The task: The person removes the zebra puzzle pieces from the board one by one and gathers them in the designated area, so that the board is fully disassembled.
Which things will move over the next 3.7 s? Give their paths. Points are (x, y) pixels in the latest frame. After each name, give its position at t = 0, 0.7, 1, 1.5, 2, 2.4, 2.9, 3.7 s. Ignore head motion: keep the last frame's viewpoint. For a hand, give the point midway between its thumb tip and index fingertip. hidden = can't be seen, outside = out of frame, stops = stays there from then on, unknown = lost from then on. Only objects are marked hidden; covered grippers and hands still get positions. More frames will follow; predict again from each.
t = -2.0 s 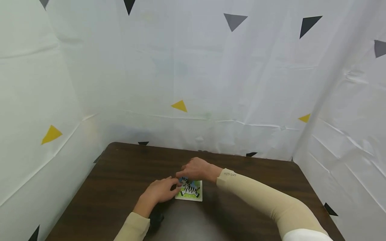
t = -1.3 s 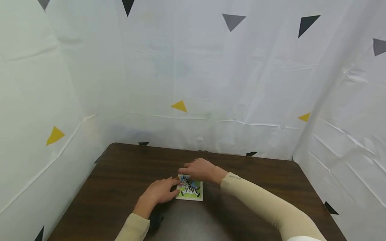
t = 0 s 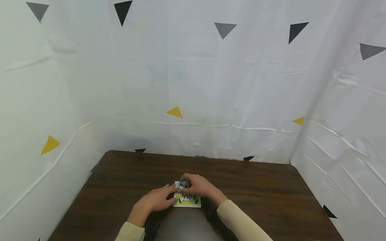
blue corner puzzle piece with zebra ear: (180, 185) (181, 185) (181, 185) (182, 185) (181, 184) (181, 184) (189, 177) (208, 179)
right hand: (181, 184) (182, 184) (182, 184) (182, 184) (182, 183) (182, 183) (189, 177) (208, 178)

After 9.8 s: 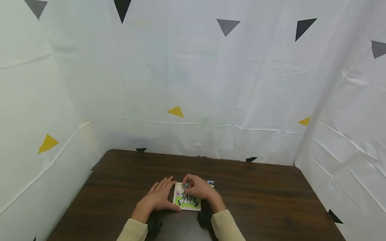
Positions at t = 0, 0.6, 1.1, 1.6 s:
blue edge puzzle piece with zebra mane: (187, 186) (189, 183) (188, 180) (192, 178)
right hand: (186, 185) (188, 181) (188, 178) (191, 175)

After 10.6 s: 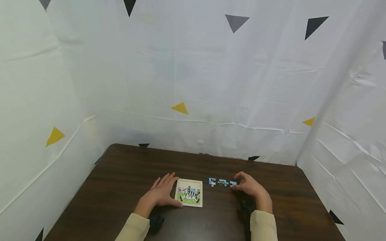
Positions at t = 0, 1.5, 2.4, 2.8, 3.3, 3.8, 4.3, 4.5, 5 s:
right hand: (233, 181) (233, 177) (189, 186) (185, 190) (185, 190) (186, 187) stops

